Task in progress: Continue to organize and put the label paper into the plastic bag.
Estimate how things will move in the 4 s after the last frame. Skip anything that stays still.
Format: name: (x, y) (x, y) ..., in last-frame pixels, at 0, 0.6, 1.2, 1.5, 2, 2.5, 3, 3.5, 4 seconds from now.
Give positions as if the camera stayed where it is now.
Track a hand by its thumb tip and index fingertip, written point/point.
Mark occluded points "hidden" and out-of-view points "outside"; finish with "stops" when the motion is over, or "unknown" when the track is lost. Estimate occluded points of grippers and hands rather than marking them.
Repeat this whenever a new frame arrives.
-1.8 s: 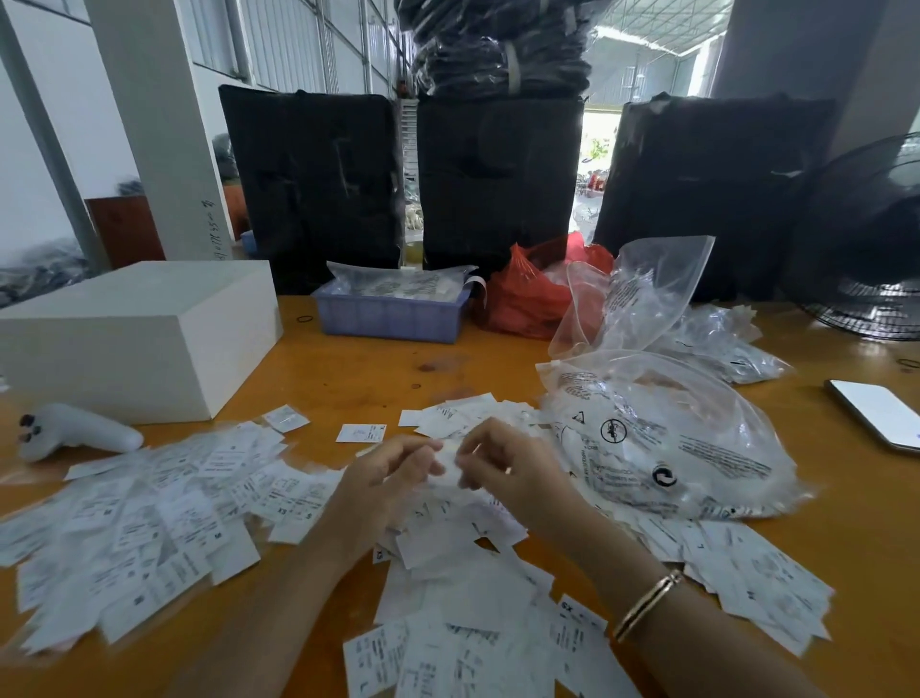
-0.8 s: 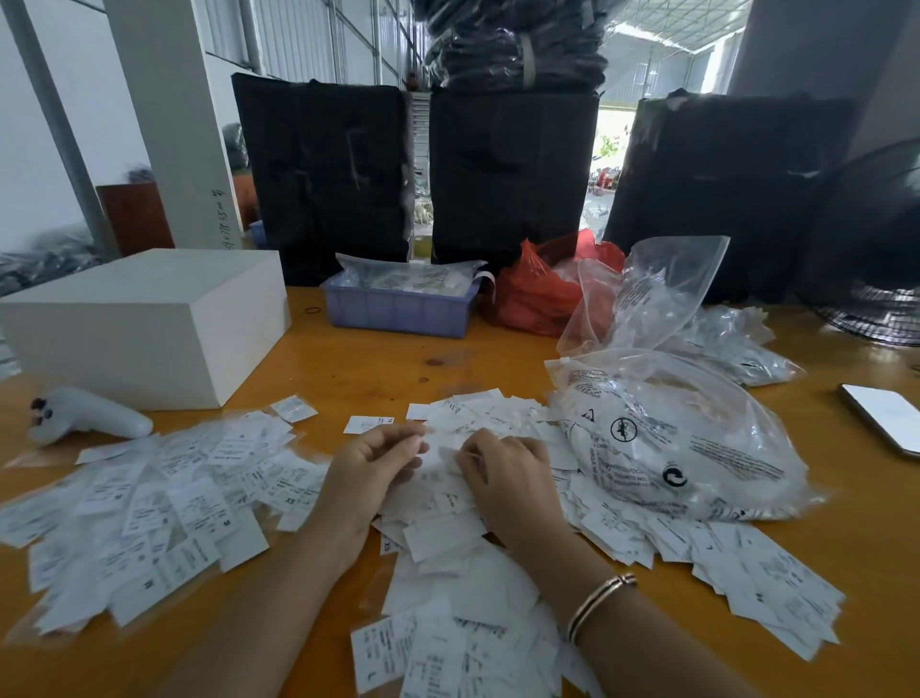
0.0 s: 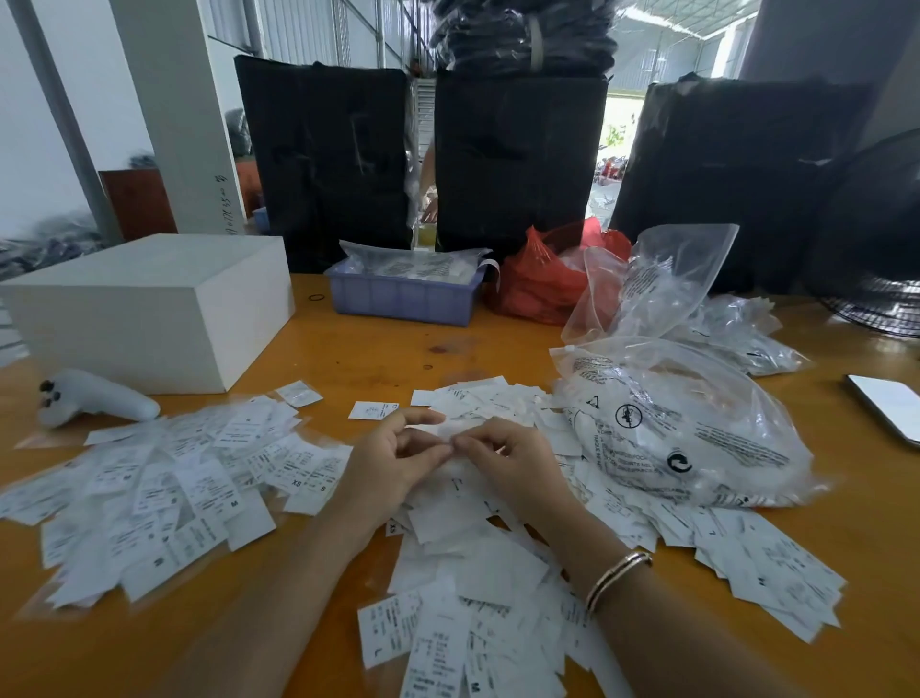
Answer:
small clear plastic sleeve: (446, 443) (453, 446) (452, 442) (450, 444) (455, 442) (450, 437) (451, 453) (442, 456) (291, 411)
white printed label: (463, 440) (470, 442) (465, 433) (503, 404) (490, 412) (466, 433) (465, 452) (443, 460) (291, 411)
left hand: (452, 441)/(445, 415) (443, 438)/(443, 434) (442, 425)/(446, 416) (438, 428)/(436, 426) (450, 445)/(449, 437) (446, 434)/(451, 441) (445, 437)/(455, 434) (451, 436)/(453, 421) (275, 389)/(290, 371)
right hand: (455, 436)/(447, 440) (475, 414)/(466, 404) (474, 417)/(467, 411) (498, 410)/(508, 375) (483, 420)/(478, 400) (475, 423)/(464, 426) (486, 443)/(460, 441) (456, 438)/(453, 427) (570, 367)/(552, 345)

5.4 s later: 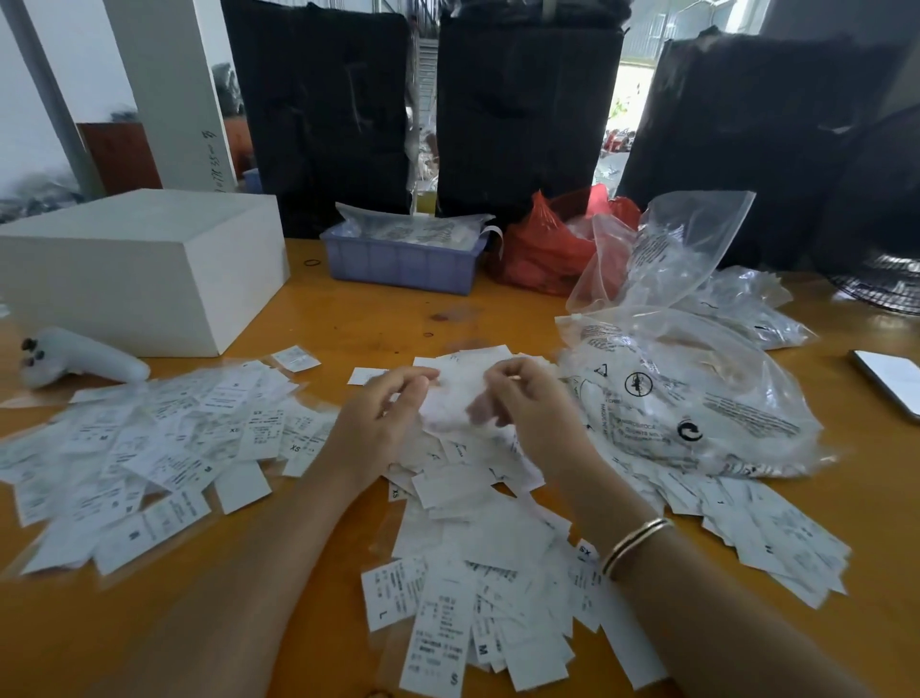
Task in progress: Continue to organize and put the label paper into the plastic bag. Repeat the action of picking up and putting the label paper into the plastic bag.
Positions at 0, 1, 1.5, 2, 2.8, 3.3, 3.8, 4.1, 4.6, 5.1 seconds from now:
small clear plastic sleeve: (457, 399) (432, 405) (407, 413) (433, 398) (398, 389) (425, 396) (417, 396) (430, 398) (437, 401) (433, 418)
white printed label: hidden hidden hidden (485, 404) (471, 411) (475, 380) (473, 381) (464, 400) (457, 399) (433, 418)
left hand: (428, 376)/(448, 371) (408, 386)/(416, 378) (408, 382)/(421, 375) (426, 384)/(433, 381) (403, 393)/(410, 365) (423, 378)/(429, 378) (432, 377)/(435, 380) (433, 384)/(435, 375) (441, 388)/(434, 374) (447, 394)/(445, 380)
right hand: (489, 370)/(483, 381) (465, 402)/(469, 393) (468, 407)/(472, 420) (498, 373)/(495, 393) (491, 411)/(480, 410) (493, 382)/(488, 375) (492, 381)/(485, 371) (474, 393)/(466, 380) (476, 394)/(476, 388) (456, 415)/(437, 396)

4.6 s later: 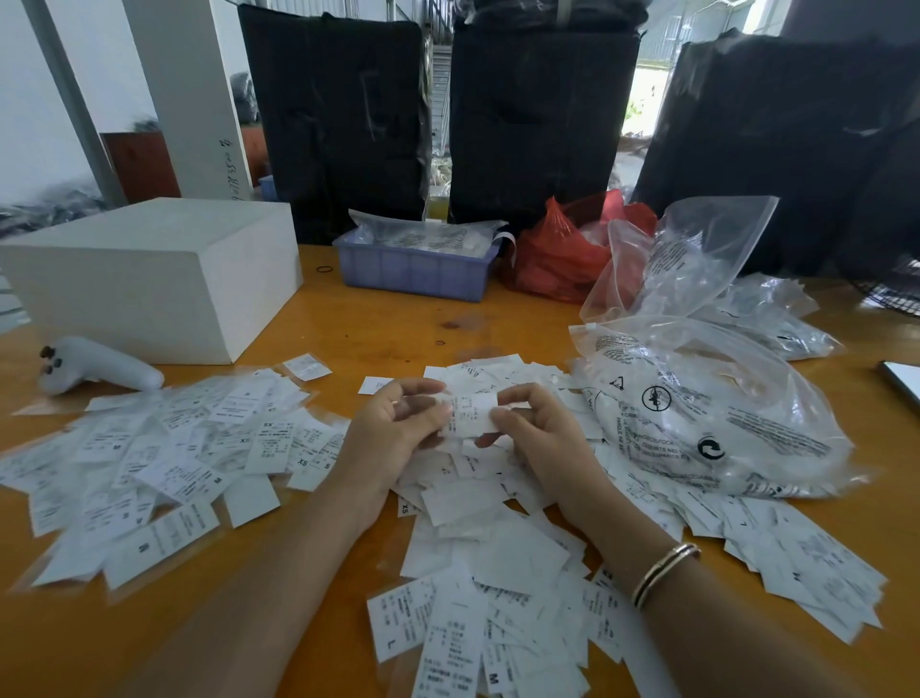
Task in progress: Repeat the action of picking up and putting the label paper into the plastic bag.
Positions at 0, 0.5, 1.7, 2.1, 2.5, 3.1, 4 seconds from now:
small clear plastic sleeve: (448, 416) (444, 434) (314, 440) stops
white printed label: (469, 414) (444, 434) (314, 440) stops
small clear plastic sleeve: hidden hidden (417, 370) (408, 377) (432, 385) (456, 419) (459, 431)
white printed label: hidden hidden (462, 416) (457, 415) (471, 409) (519, 404) (481, 428)
left hand: (452, 401)/(445, 386) (458, 407)/(457, 393) (425, 387)/(429, 389) (414, 375)/(425, 371) (431, 393)/(456, 389) (458, 407)/(462, 407) (471, 421)/(474, 417)
right hand: (488, 407)/(488, 401) (467, 429)/(448, 409) (485, 434)/(476, 396) (500, 417)/(474, 404) (505, 408)/(481, 402) (517, 387)/(540, 351) (487, 415)/(466, 399)

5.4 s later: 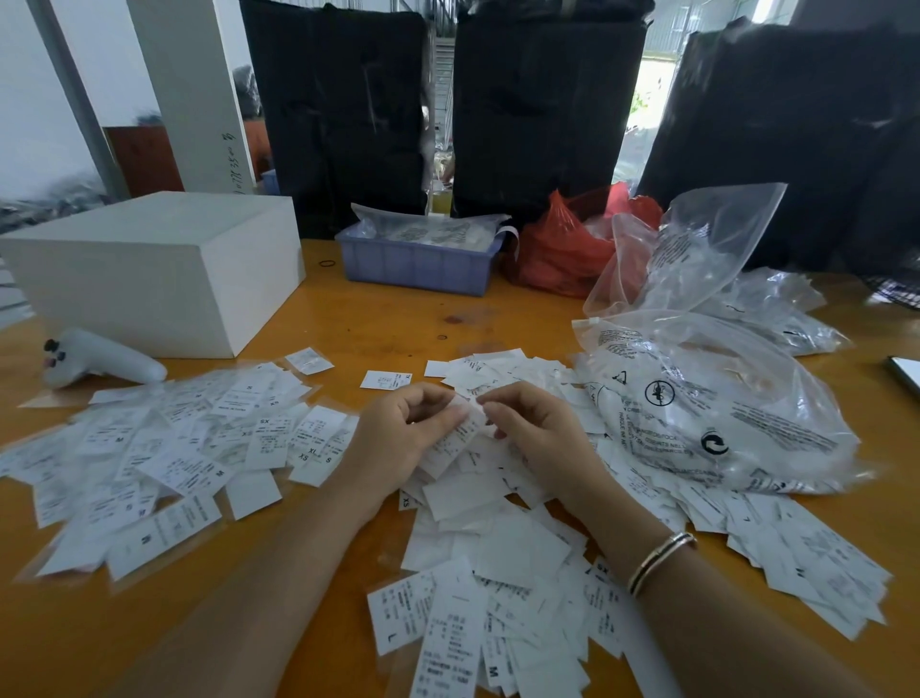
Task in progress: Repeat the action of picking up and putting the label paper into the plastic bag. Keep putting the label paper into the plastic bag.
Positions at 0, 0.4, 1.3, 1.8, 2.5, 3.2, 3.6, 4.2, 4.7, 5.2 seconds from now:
small clear plastic sleeve: (450, 436) (453, 425) (456, 410) (458, 415) (459, 411) (457, 414) (444, 447) (323, 426) (308, 432) (308, 432)
white printed label: (451, 438) (457, 422) (485, 404) (478, 415) (482, 409) (472, 412) (444, 450) (323, 426) (308, 432) (308, 432)
left hand: (467, 402)/(465, 397) (471, 409)/(465, 396) (464, 407)/(462, 395) (465, 410)/(463, 396) (468, 411)/(465, 400) (461, 399)/(458, 391) (466, 405)/(461, 391) (317, 391)/(319, 366) (457, 429)/(467, 424) (453, 422)/(467, 422)
right hand: (482, 404)/(470, 399) (469, 410)/(466, 419) (494, 394)/(490, 362) (488, 401)/(477, 377) (497, 400)/(487, 368) (488, 407)/(491, 358) (479, 421)/(453, 408) (529, 404)/(492, 373) (706, 352)/(693, 357) (697, 374)/(706, 406)

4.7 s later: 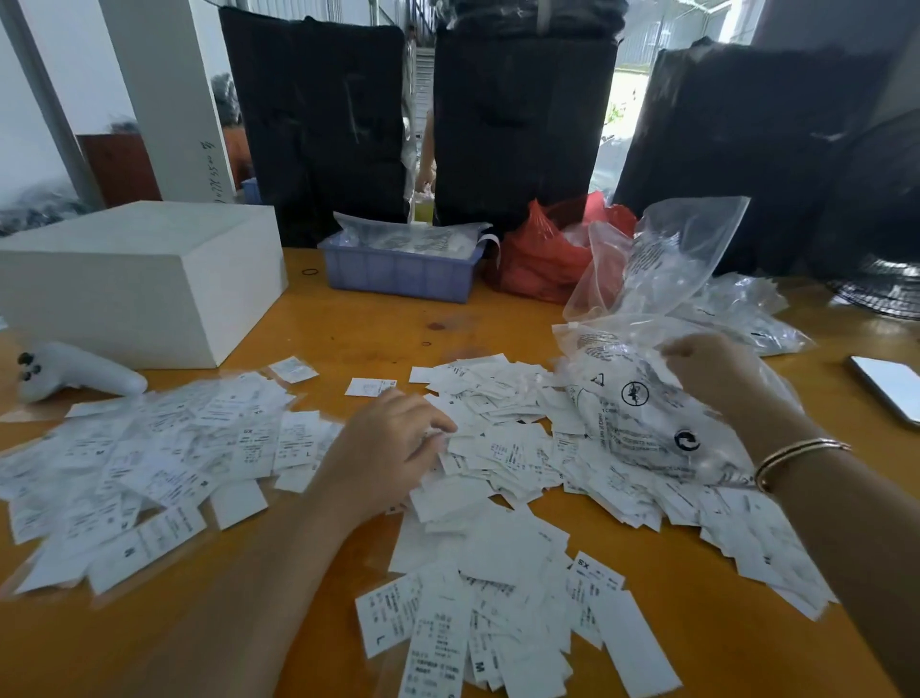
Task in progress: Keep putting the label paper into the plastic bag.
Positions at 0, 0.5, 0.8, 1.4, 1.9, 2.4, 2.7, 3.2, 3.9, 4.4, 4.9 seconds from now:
small clear plastic sleeve: hidden hidden (629, 341) (448, 417) (416, 415) (399, 410) (392, 399) (388, 390) (415, 413) (437, 420) (439, 423)
white printed label: hidden hidden hidden hidden hidden hidden hidden (421, 418) (468, 398) (495, 386) (466, 409)
small clear plastic sleeve: hidden hidden hidden hidden (515, 371) (686, 353) hidden hidden hidden hidden hidden
left hand: (442, 433)/(452, 428) (437, 427)/(451, 426) (409, 396)/(421, 390) (432, 389)/(442, 398) (417, 398)/(415, 405) (403, 392)/(415, 393) (384, 377)/(377, 376) (382, 372)/(393, 371) (405, 399)/(421, 400) (441, 407)/(441, 409) (442, 408)/(441, 406)
right hand: (678, 353)/(667, 358) (671, 375)/(680, 406) (638, 318)/(635, 329) (462, 391)/(461, 398) (537, 352)/(532, 353) (718, 364)/(712, 362) (475, 387)/(457, 376) (436, 426)/(429, 409) (495, 395)/(490, 390) (502, 383)/(502, 369) (470, 391)/(458, 383)

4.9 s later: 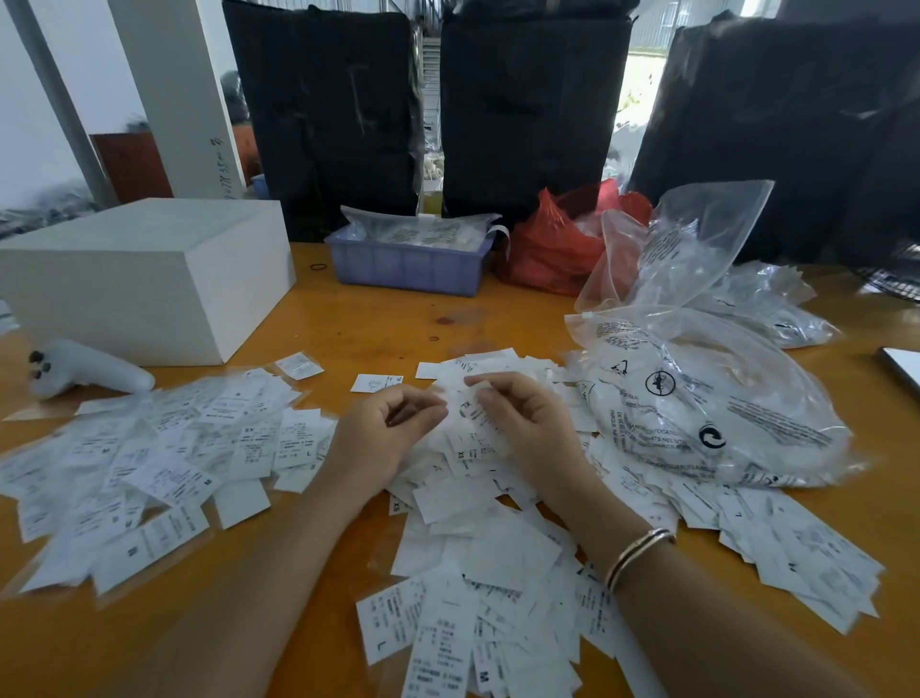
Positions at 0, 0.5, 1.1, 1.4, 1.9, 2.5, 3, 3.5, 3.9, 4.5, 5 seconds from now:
small clear plastic sleeve: (443, 422) (447, 429) (446, 429) (449, 435) (446, 456) (446, 438) (425, 418) (364, 426) (312, 433) stops
white printed label: (470, 407) (474, 420) (468, 426) (466, 438) (455, 458) (446, 438) (425, 418) (364, 426) (312, 433) stops
small clear plastic sleeve: hidden hidden hidden hidden hidden hidden hidden hidden hidden (515, 340) (456, 415)
left hand: (447, 405)/(446, 404) (448, 408)/(457, 416) (449, 417)/(454, 418) (452, 418)/(452, 420) (463, 423)/(457, 427) (442, 401)/(442, 395) (408, 379)/(410, 379) (344, 402)/(336, 371) (407, 414)/(417, 401) (436, 391)/(450, 390) (445, 410)/(445, 410)
right hand: (476, 388)/(463, 380) (475, 396)/(460, 365) (476, 403)/(455, 375) (463, 406)/(459, 360) (470, 411)/(445, 390) (462, 414)/(446, 404) (470, 411)/(447, 394) (701, 316)/(675, 288) (660, 379)/(650, 390) (526, 330)/(522, 341) (473, 398)/(464, 399)

